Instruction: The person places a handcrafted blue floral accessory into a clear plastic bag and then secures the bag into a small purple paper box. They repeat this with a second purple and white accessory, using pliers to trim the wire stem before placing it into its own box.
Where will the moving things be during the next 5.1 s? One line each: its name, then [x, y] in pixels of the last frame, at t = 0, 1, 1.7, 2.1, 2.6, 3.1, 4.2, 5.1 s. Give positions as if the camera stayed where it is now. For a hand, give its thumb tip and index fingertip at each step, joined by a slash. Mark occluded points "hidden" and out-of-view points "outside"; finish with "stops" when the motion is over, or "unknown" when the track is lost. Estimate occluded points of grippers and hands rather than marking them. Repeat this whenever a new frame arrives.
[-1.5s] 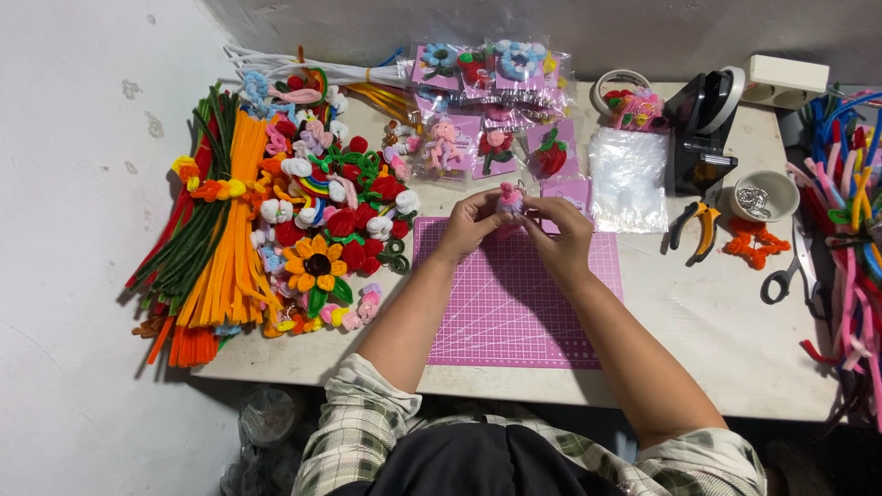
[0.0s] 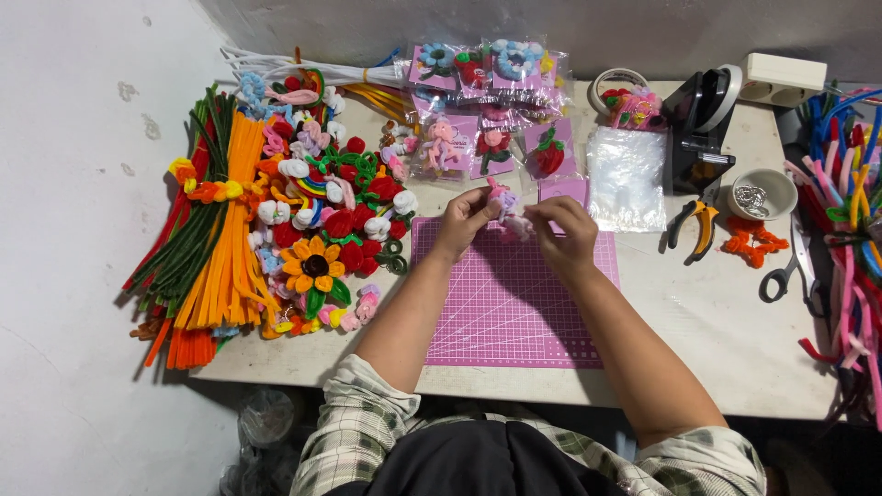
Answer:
left hand: [503, 203]/[504, 193] [507, 208]/[504, 196] [498, 202]/[494, 193] [511, 214]/[505, 199] [506, 207]/[501, 194] [514, 219]/[508, 193] [518, 220]/[513, 194] [508, 210]/[507, 190]
right hand: [528, 208]/[526, 211] [510, 220]/[518, 216] [548, 195]/[544, 199] [528, 209]/[531, 212] [565, 193]/[553, 215] [526, 215]/[527, 216] [524, 219]/[525, 213] [550, 190]/[540, 190]

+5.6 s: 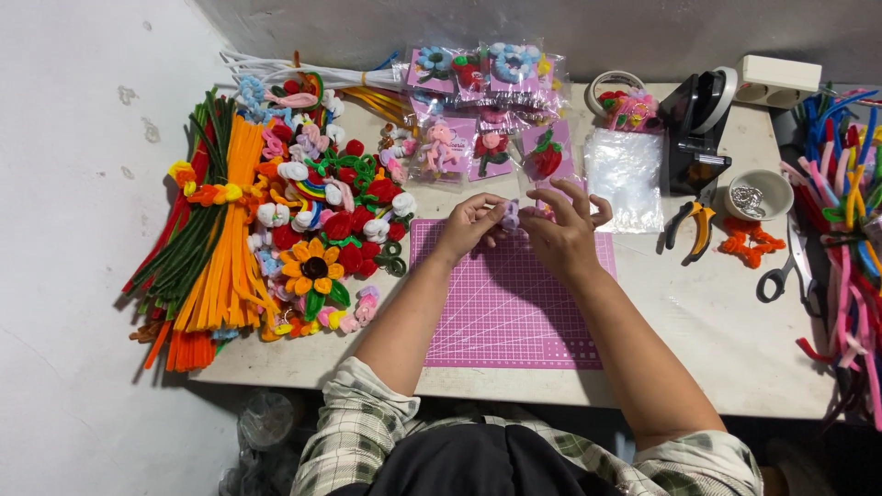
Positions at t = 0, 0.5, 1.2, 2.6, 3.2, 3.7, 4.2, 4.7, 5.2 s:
left hand: [504, 207]/[508, 203] [486, 193]/[496, 201] [510, 211]/[509, 203] [513, 219]/[510, 201] [495, 196]/[500, 183] [490, 195]/[497, 191] [501, 203]/[502, 191] [520, 229]/[509, 177] [516, 225]/[514, 196]
right hand: [521, 214]/[519, 218] [523, 219]/[520, 208] [524, 211]/[526, 214] [530, 212]/[526, 221] [529, 214]/[525, 210] [519, 223]/[532, 234] [520, 219]/[526, 228] [528, 216]/[530, 204] [529, 214]/[528, 216]

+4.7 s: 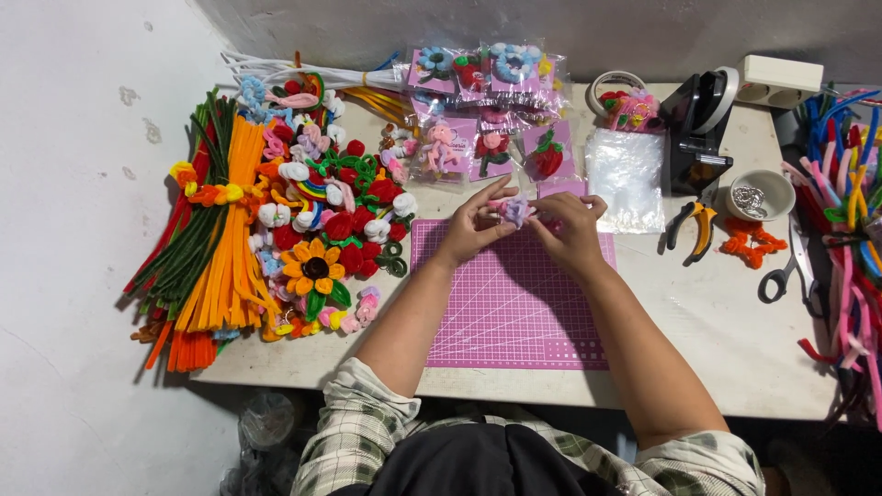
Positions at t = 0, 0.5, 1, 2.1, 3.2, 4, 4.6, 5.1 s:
pink and lavender pipe-cleaner keychain: [515, 211] [514, 216] [518, 215] [520, 228] [513, 213] [518, 235] [515, 224] [502, 232]
left hand: [520, 229]/[509, 177] [516, 225]/[514, 196] [514, 230]/[508, 184] [503, 206]/[513, 212] [505, 209]/[508, 194] [512, 224]/[508, 224] [502, 207]/[498, 218] [510, 223]/[510, 201]
right hand: [528, 216]/[530, 204] [528, 214]/[527, 216] [527, 221]/[534, 211] [534, 221]/[531, 210] [528, 210]/[529, 219] [530, 210]/[526, 230] [517, 225]/[523, 199] [524, 218]/[524, 216]

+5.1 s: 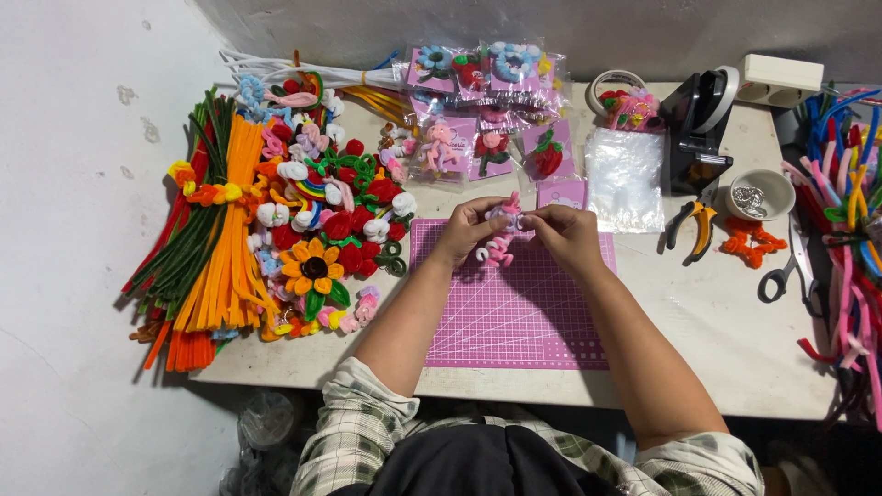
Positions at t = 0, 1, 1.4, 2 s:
pink and lavender pipe-cleaner keychain: [503, 231] [505, 259] [513, 269] [550, 287]
left hand: [511, 222]/[511, 200] [527, 252]/[525, 224] [535, 270]/[526, 240] [476, 252]/[481, 226]
right hand: [525, 217]/[526, 216] [581, 192]/[594, 171] [586, 195]/[606, 185] [593, 188]/[612, 192]

